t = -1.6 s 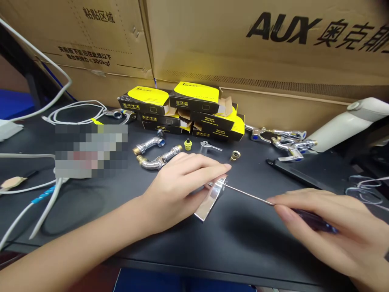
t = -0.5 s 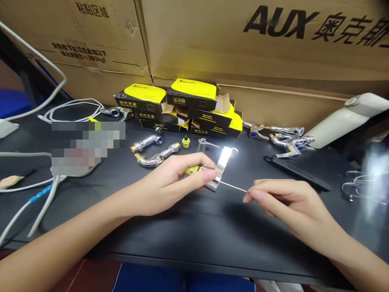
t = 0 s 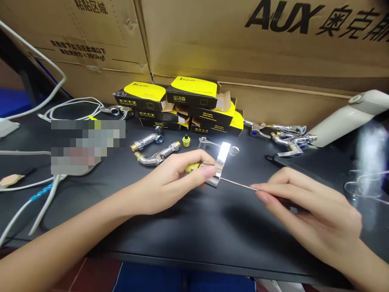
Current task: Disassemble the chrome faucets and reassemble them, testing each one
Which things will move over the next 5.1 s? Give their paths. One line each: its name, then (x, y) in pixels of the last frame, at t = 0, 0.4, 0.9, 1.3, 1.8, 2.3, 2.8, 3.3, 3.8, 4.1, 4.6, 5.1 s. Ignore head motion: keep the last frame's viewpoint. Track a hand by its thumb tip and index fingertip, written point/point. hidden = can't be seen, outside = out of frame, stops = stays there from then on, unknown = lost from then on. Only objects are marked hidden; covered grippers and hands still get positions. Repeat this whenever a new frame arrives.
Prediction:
screwdriver with red and blue handle: (258, 191) (258, 192) (259, 190) (271, 181) (253, 171) (236, 170) (234, 171) hidden hidden hidden (254, 177) (254, 177)
chrome lever handle: (219, 165) (217, 164) (216, 165) (205, 153) (204, 146) (201, 155) (209, 167) (198, 149) (219, 169) (225, 177) (223, 148) (210, 147)
yellow valve cartridge: (193, 168) (192, 167) (193, 168) (190, 163) (187, 157) (190, 165) (193, 168) (197, 172) (200, 175) (200, 175) (184, 132) (184, 147)
small silver screw: hidden hidden hidden (228, 165) (218, 158) (219, 160) (219, 163) (220, 166) (219, 170) (218, 173) (218, 177) (218, 177)
left hand: (215, 171)/(215, 181) (213, 169)/(215, 179) (215, 168)/(215, 180) (205, 148)/(213, 167) (199, 139)/(212, 154) (202, 147)/(213, 158) (212, 157)/(219, 164) (199, 142)/(208, 151) (218, 175)/(215, 175) (215, 171)/(217, 176) (190, 133)/(190, 134) (189, 151)/(187, 147)
right hand: (263, 196)/(253, 191) (259, 198)/(252, 193) (265, 193)/(259, 200) (264, 186)/(263, 185) (251, 175)/(246, 175) (234, 175)/(227, 170) (218, 169)/(215, 171) (224, 169)/(223, 170) (222, 173)/(218, 168) (222, 179)/(219, 169) (228, 147)/(225, 139) (212, 152)/(212, 153)

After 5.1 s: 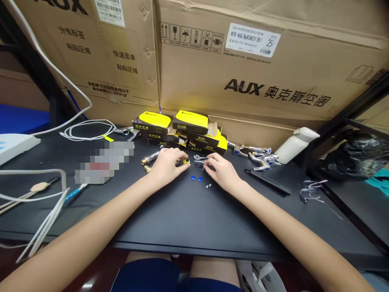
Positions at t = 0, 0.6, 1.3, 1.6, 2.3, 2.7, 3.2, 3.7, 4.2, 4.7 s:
chrome faucet body: (149, 168) (171, 165) (201, 166) (206, 169) (204, 168) (198, 170) (166, 153) (162, 166) (160, 169) (160, 169)
chrome faucet body: (151, 157) (151, 157) (151, 157) (151, 157) (151, 157) (151, 157) (151, 157) (151, 157) (152, 158) (149, 166)
brass faucet nozzle: (146, 168) (174, 172) (213, 179) (216, 185) (210, 188) (211, 187) (229, 158) stops
left hand: (189, 164)/(188, 162) (180, 173)/(179, 158) (199, 166)/(207, 154) (211, 173)/(210, 171) (209, 169)/(208, 170) (203, 164)/(204, 170) (166, 158)/(165, 157) (166, 173)/(163, 160) (147, 163)/(148, 160) (153, 173)/(158, 165)
right hand: (206, 166)/(205, 167) (202, 165)/(201, 159) (213, 168)/(209, 191) (211, 176)/(211, 196) (208, 190)/(206, 187) (216, 189)/(211, 187) (228, 161)/(231, 157) stops

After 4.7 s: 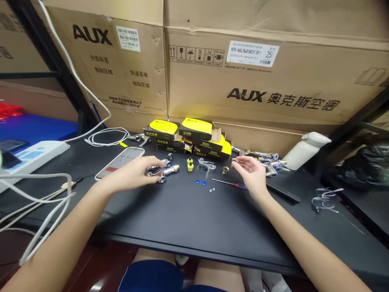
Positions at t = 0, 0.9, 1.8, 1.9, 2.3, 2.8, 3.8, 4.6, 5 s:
chrome faucet body: (169, 170) (166, 163) (168, 162) (168, 164) (169, 157) (165, 158) (159, 160) stops
chrome faucet body: (157, 169) (162, 178) (162, 178) (168, 171) (169, 163) (168, 163) stops
brass faucet nozzle: (234, 161) (234, 161) (235, 165) (235, 166) (231, 170) stops
chrome faucet body: hidden hidden hidden hidden hidden (252, 156) (221, 160) (191, 176) (190, 175)
chrome lever handle with yellow cartridge: hidden hidden hidden hidden hidden hidden (235, 172) (206, 186) (206, 184)
black utility knife: (281, 191) (281, 191) (281, 191) (281, 191) (281, 191) (281, 191) (281, 191) (255, 189) (235, 187)
brass faucet nozzle: hidden hidden hidden hidden hidden hidden (206, 175) (179, 192) (180, 189)
left hand: (160, 176)/(165, 168) (177, 167)/(174, 163) (178, 170)/(176, 157) (173, 178)/(175, 158) (169, 165)/(175, 155) (177, 161)/(184, 158) (212, 175)/(211, 157) (199, 179)/(200, 176) (199, 180)/(198, 178)
right hand: (233, 163)/(237, 160) (232, 163)/(236, 160) (232, 168)/(235, 163) (232, 170)/(234, 164) (234, 166)/(236, 160) (250, 159)/(252, 156) (240, 162)/(232, 165) unknown

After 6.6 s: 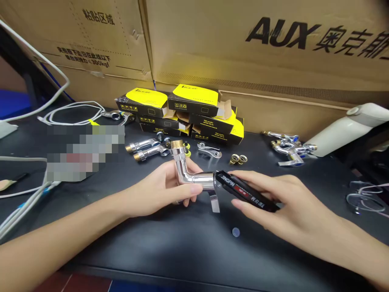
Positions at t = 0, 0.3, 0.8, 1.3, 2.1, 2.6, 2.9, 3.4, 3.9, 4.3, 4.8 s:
chrome faucet body: (184, 175) (176, 165) (164, 156) (159, 157) (160, 154) (174, 155) (188, 170) (206, 210) (190, 178) (189, 176) (171, 160)
chrome lever handle with yellow cartridge: (210, 187) (203, 173) (180, 150) (176, 146) (178, 147) (199, 151) (214, 175) (224, 187) (213, 183) (215, 182) (233, 166)
black utility knife: (246, 192) (267, 168) (289, 180) (324, 206) stops
round blue handle cap: (236, 232) (236, 232) (236, 232) (232, 222) (199, 194) (203, 187) stops
brass faucet nozzle: (165, 197) (164, 193) (160, 182) (155, 180) (156, 179) (174, 185) (172, 189) (169, 195) (166, 201) (167, 202) (157, 176)
left hand: (203, 190)/(199, 181) (195, 169)/(192, 166) (171, 141)/(171, 150) (167, 139)/(169, 146) (168, 139)/(172, 145) (189, 159)/(186, 152) (202, 189)/(199, 175) (201, 210)/(212, 204) (204, 173)/(205, 185) (203, 174)/(205, 178) (182, 147)/(183, 156)
right hand: (238, 208)/(225, 177) (260, 179)/(254, 159) (282, 185)/(281, 175) (238, 222)/(230, 227) (204, 197)/(202, 199) (227, 166)/(227, 177) (231, 164)/(209, 190) (220, 197)/(213, 189) (234, 195)/(215, 203) (226, 205)/(215, 187) (240, 183)/(234, 170)

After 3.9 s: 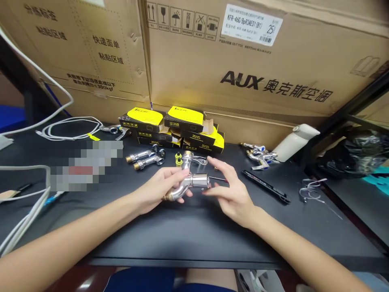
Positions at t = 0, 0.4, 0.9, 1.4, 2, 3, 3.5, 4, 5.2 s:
chrome faucet body: (184, 178) (184, 176) (169, 166) (166, 169) (171, 174) (194, 180) (197, 174) (199, 175) (153, 174)
chrome lever handle with yellow cartridge: (201, 181) (203, 180) (214, 168) (224, 162) (239, 166) (235, 167) (235, 167) (235, 167) hidden
brass faucet nozzle: (167, 196) (168, 196) (158, 179) (163, 186) (169, 196) (218, 184) (216, 177) (217, 181) (223, 166)
left hand: (194, 173)/(195, 183) (194, 174)/(195, 178) (178, 155)/(178, 163) (177, 164)/(178, 169) (182, 159)/(177, 169) (198, 192)/(197, 188) (198, 180)/(201, 188) (198, 182)/(201, 183) (153, 180)/(152, 175)
right hand: (216, 189)/(203, 194) (210, 195)/(202, 184) (219, 179)/(214, 169) (225, 162)/(227, 160) (234, 162)/(236, 165) (219, 177)/(215, 187) (216, 177)/(209, 180) (217, 171)/(208, 179) (227, 162)/(222, 161)

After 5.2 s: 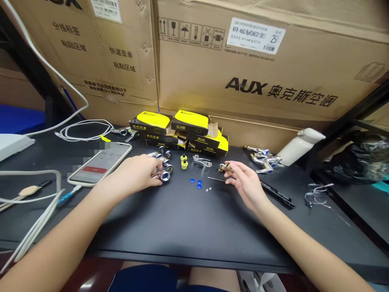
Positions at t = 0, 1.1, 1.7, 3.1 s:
screwdriver with red and blue handle: (220, 180) (220, 180) (220, 180) (243, 199)
chrome faucet body: (160, 174) (168, 164) (168, 166) (167, 169)
chrome lever handle with yellow cartridge: hidden hidden (242, 165) (200, 200)
left hand: (159, 180)/(158, 175) (174, 163)/(166, 161) (175, 157)/(169, 154) (202, 194)/(209, 182)
right hand: (231, 164)/(226, 164) (225, 175)/(226, 178) (238, 169)/(239, 159) (246, 201)/(234, 195)

